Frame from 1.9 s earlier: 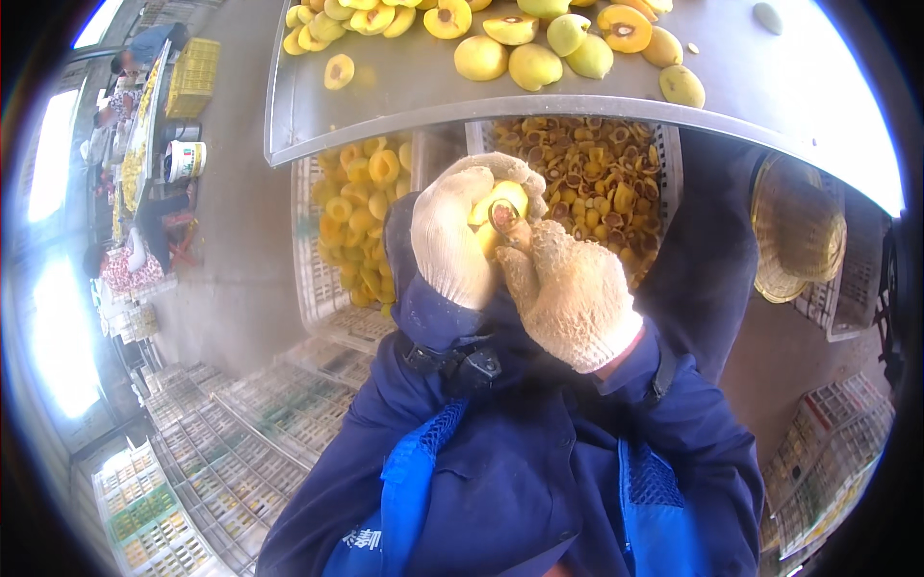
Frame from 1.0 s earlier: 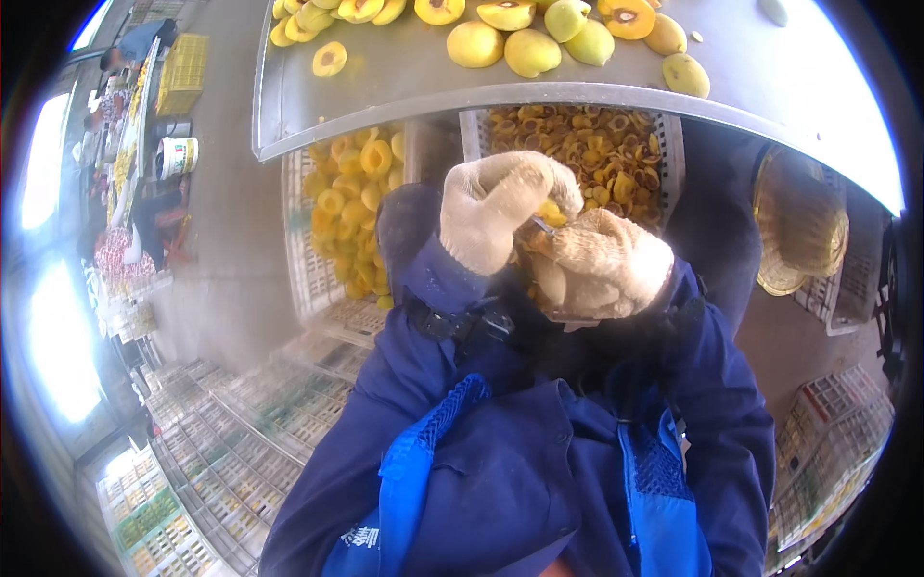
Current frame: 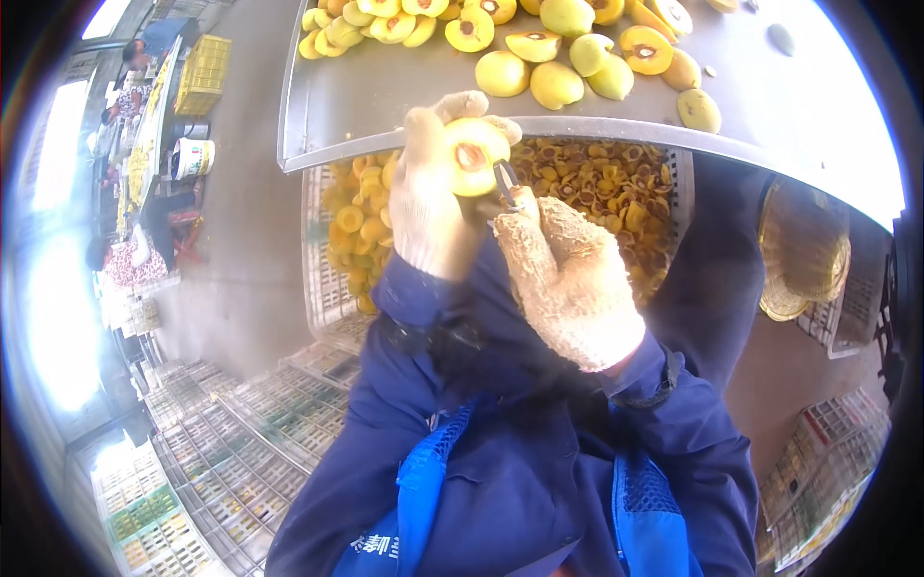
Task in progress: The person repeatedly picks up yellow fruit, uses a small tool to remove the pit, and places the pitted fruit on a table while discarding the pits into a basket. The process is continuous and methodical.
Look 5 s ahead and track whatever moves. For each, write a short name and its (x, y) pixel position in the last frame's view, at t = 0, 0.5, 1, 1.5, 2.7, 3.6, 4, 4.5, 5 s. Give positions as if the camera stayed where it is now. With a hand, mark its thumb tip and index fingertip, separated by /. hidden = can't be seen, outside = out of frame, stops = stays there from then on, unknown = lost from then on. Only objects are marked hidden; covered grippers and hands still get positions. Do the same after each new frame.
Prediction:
small metal pitting tool: (508, 182) (523, 217) (511, 224) (567, 217) (545, 183) (536, 200) (553, 203) (555, 206) (550, 198)
yellow peach half: (472, 156) (515, 211) (510, 207) (499, 198) hidden hidden hidden hidden hidden
yellow peach half: (469, 29) (469, 29) (469, 29) (469, 29) (529, 164) (533, 186) (557, 186) stops
peach pit with yellow flesh: (469, 156) (516, 209) (507, 212) (552, 211) hidden hidden hidden hidden hidden
peach pit with yellow flesh: hidden hidden hidden hidden (534, 162) (531, 188) hidden hidden hidden
left hand: (417, 112)/(472, 110) (458, 150)/(512, 158) (457, 155)/(510, 172) (443, 137)/(500, 156) (479, 109)/(546, 122) (526, 154)/(542, 145) (573, 176)/(572, 163) (545, 153)/(565, 171) (537, 130)/(567, 137)
right hand: (509, 230)/(508, 241) (510, 262)/(514, 242) (508, 248)/(510, 242) (565, 235)/(547, 269) (537, 228)/(536, 231) (536, 234)/(528, 206) (550, 224)/(542, 237) (544, 230)/(544, 236) (545, 225)/(537, 242)

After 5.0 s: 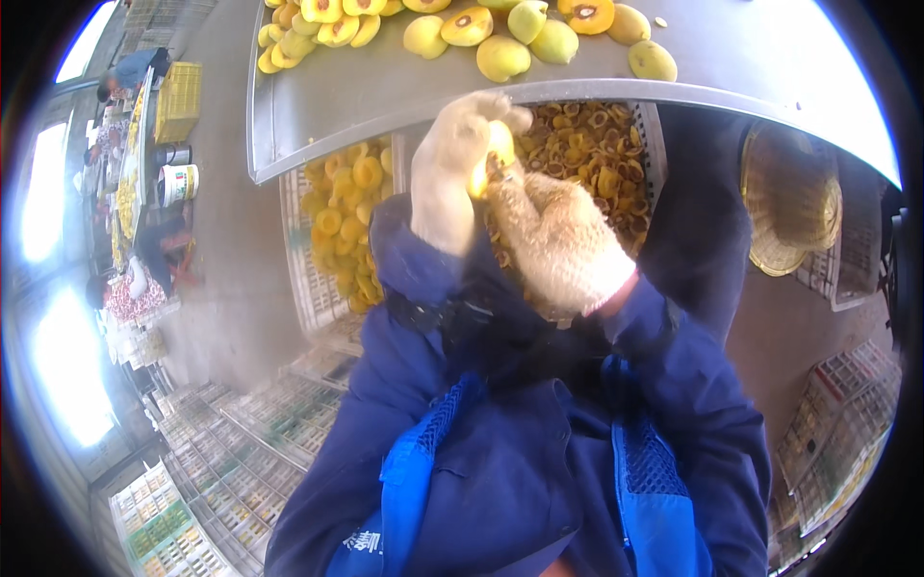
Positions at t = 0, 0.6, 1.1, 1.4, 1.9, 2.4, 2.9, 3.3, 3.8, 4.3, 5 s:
small metal pitting tool: (501, 169) (505, 196) (527, 217) (540, 207) (558, 195) (471, 160) (472, 168) (478, 163) (481, 161) (485, 169) (499, 184)
yellow peach half: (492, 153) (513, 185) (540, 196) (477, 186) hidden hidden hidden hidden hidden hidden hidden
yellow peach half: (426, 36) (426, 36) (426, 36) (426, 36) (425, 33) (455, 139) (462, 147) (465, 145) (467, 143) (475, 142) (510, 170)
left hand: (467, 101)/(509, 106) (494, 138)/(526, 157) (523, 168)/(554, 170) (424, 156)/(467, 149) (445, 40)/(431, 11) (437, 115)/(469, 99) (402, 132)/(454, 104) (412, 127)/(459, 103) (416, 128)/(463, 107) (437, 122)/(475, 108) (509, 125)/(521, 157)
right hand: (497, 196)/(496, 215) (512, 201)/(528, 270) (540, 216)/(537, 273) (529, 230)/(526, 272) (562, 201)/(550, 246) (471, 194)/(484, 192) (462, 203)/(459, 177) (476, 198)/(473, 178) (467, 194)/(472, 183) (472, 194)/(475, 196) (505, 198)/(517, 259)

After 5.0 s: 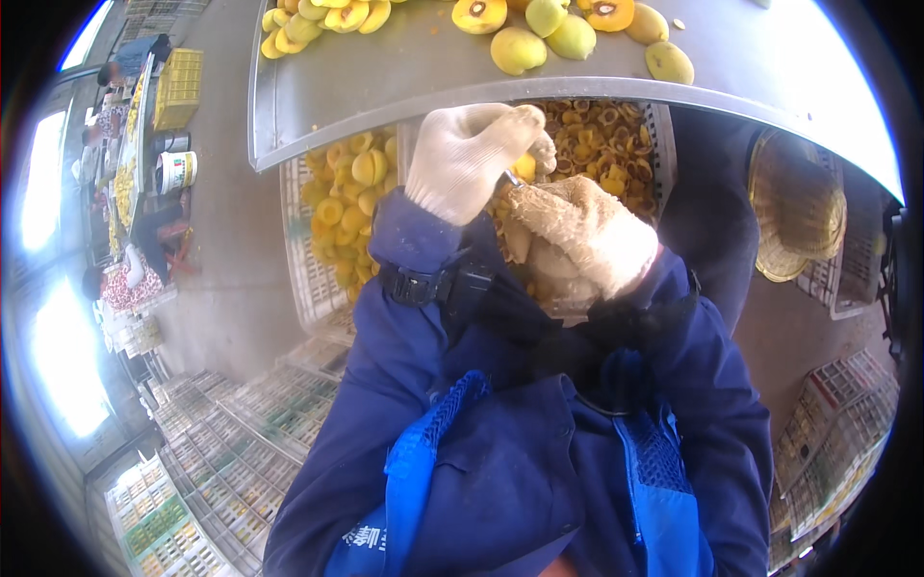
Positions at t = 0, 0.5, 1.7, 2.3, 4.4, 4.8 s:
small metal pitting tool: (513, 180) hidden (467, 167) (577, 189) (515, 192) (509, 206)
left hand: (526, 120)/(535, 153) (381, 118)/(364, 109) (393, 86)/(480, 110) (351, 132)/(357, 144) (466, 126)/(511, 137) (457, 120)/(522, 148)
right hand: (520, 195)/(528, 257) (553, 238)/(564, 241) (473, 193)/(486, 231) (582, 203)/(586, 247) (507, 238)/(522, 230) (508, 213)/(523, 259)

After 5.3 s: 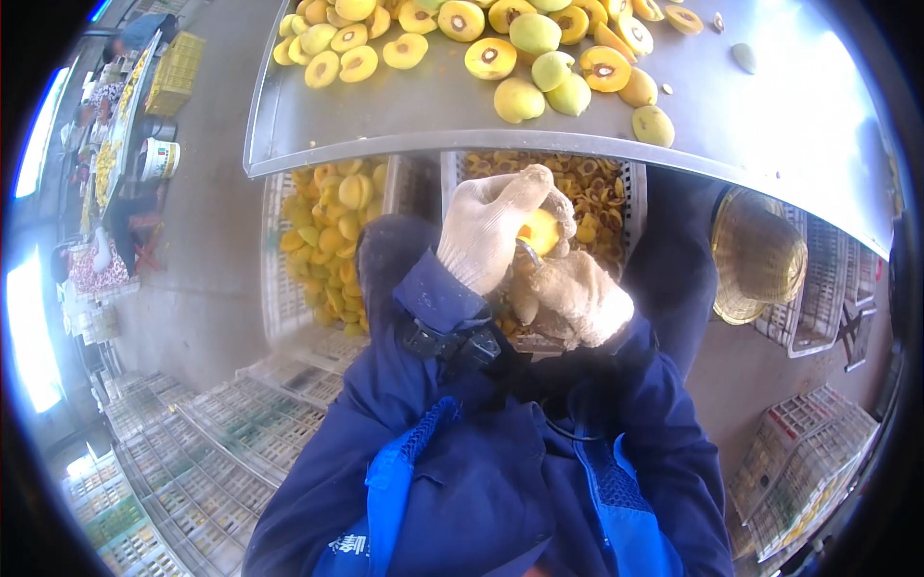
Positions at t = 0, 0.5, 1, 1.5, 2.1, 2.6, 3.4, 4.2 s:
small metal pitting tool: (525, 252) (570, 239) hidden hidden (478, 213) (479, 221) (498, 236) (547, 253)
yellow peach half: (536, 231) (472, 210) hidden hidden hidden hidden hidden hidden
yellow peach half: (358, 63) (358, 63) (358, 63) (375, 78) (468, 193) (487, 197) (496, 202) hidden
left hand: (538, 170)/(560, 215) (428, 162)/(492, 169) (391, 187)/(395, 186) (383, 72)/(382, 73) (425, 148)/(469, 144) (456, 156)/(499, 167) (474, 173)/(516, 182) (290, 101)/(277, 98)
right hand: (536, 273)/(531, 309) (563, 248)/(558, 278) (551, 280)/(559, 277) (529, 266)/(545, 269) (468, 251)/(488, 256) (478, 229)/(493, 274) (508, 257)/(513, 249) (555, 265)/(571, 276)

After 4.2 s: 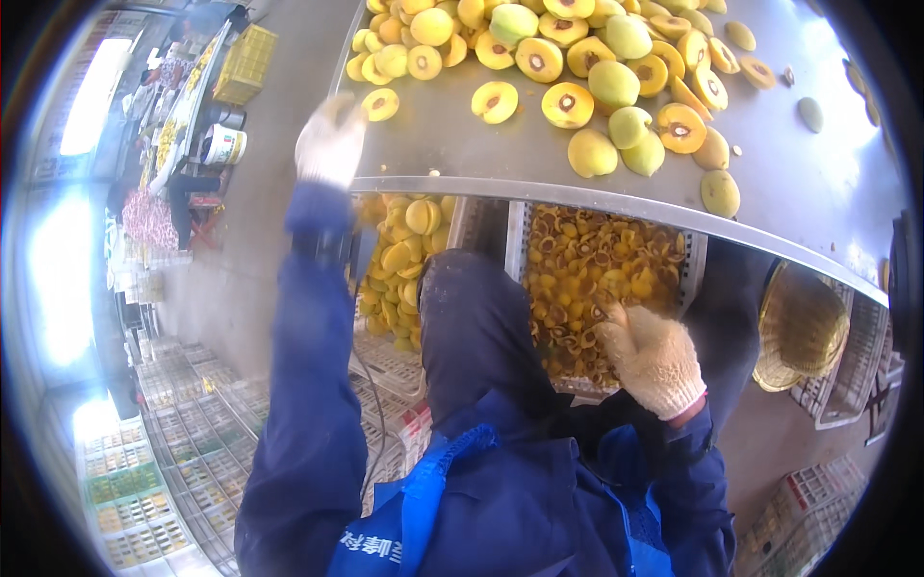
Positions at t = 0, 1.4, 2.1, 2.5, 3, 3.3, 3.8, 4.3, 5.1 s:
small metal pitting tool: (602, 312) (566, 311) hidden hidden (554, 250) (547, 273) (586, 282) (615, 288) (565, 287)
yellow peach half: (380, 104) (595, 323) (547, 281) hidden hidden hidden hidden hidden hidden
yellow peach half: (494, 102) (494, 102) (494, 102) (496, 101) (546, 238) (557, 271) (480, 261) hidden hidden
yellow peach half: (567, 104) (567, 104) (567, 104) (567, 104) (567, 104) (567, 104) (567, 104) (577, 111) (549, 260)
peach pit with yellow flesh: hidden hidden hidden hidden (523, 229) (543, 265) (593, 318) hidden hidden
left hand: (363, 121)/(350, 115) (553, 273)/(589, 279) (520, 219)/(559, 242) (480, 105)/(460, 83) (486, 178)/(548, 165) (503, 209)/(562, 213) (491, 222)/(500, 214) (582, 121)/(587, 108) (488, 248)/(551, 195)
right hand: (608, 325)/(621, 336) (587, 303)/(561, 361) (599, 329)/(608, 355) (600, 301)/(617, 315) (549, 297)/(556, 300) (530, 310)/(547, 311) (587, 343)/(599, 361) (605, 316)/(607, 322) (548, 329)/(555, 332)

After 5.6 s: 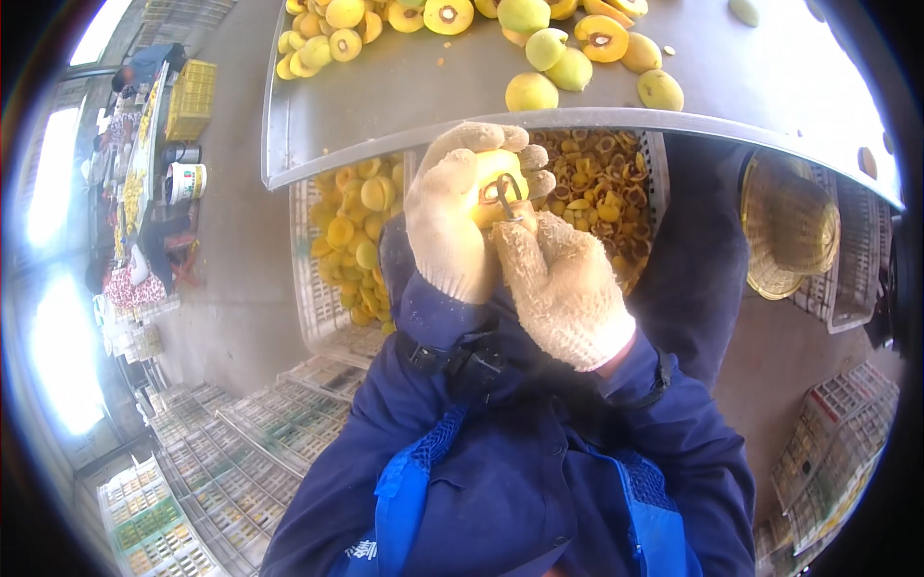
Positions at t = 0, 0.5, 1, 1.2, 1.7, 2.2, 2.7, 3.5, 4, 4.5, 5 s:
small metal pitting tool: (510, 201) (501, 192) (505, 233) (507, 225) (513, 204) (518, 181) (497, 209) (526, 228) (559, 219) (575, 157) (523, 190)
yellow peach half: (494, 186) (491, 176) (509, 212) (469, 189) hidden hidden hidden hidden hidden hidden hidden
yellow-green peach half: (531, 92) (531, 92) (531, 92) (531, 92) (540, 89) (470, 139) (486, 189) (531, 196) hidden hidden hidden
yellow-green peach half: (546, 49) (546, 49) (546, 49) (546, 49) (546, 49) (546, 49) (546, 49) (546, 49) (546, 49) (506, 94) (503, 175)
peach pit with yellow flesh: (494, 192) (495, 183) (519, 219) (526, 229) (560, 213) hidden hidden hidden hidden hidden hidden
left hand: (453, 150)/(488, 136) (449, 160)/(476, 136) (481, 170)/(521, 193) (441, 150)/(473, 158) (552, 90)/(523, 66) (415, 95)/(474, 87) (442, 144)/(498, 144) (501, 125)/(548, 165) (429, 95)/(417, 89) (474, 67)/(501, 59) (462, 134)/(510, 129)
right hand: (499, 233)/(509, 245) (493, 222)/(496, 235) (512, 237)/(514, 299) (511, 258)/(521, 265) (555, 240)/(568, 244) (525, 231)/(521, 236) (480, 243)/(498, 237) (541, 241)/(532, 298) (567, 249)/(562, 248) (577, 196)/(563, 207) (512, 231)/(518, 231)

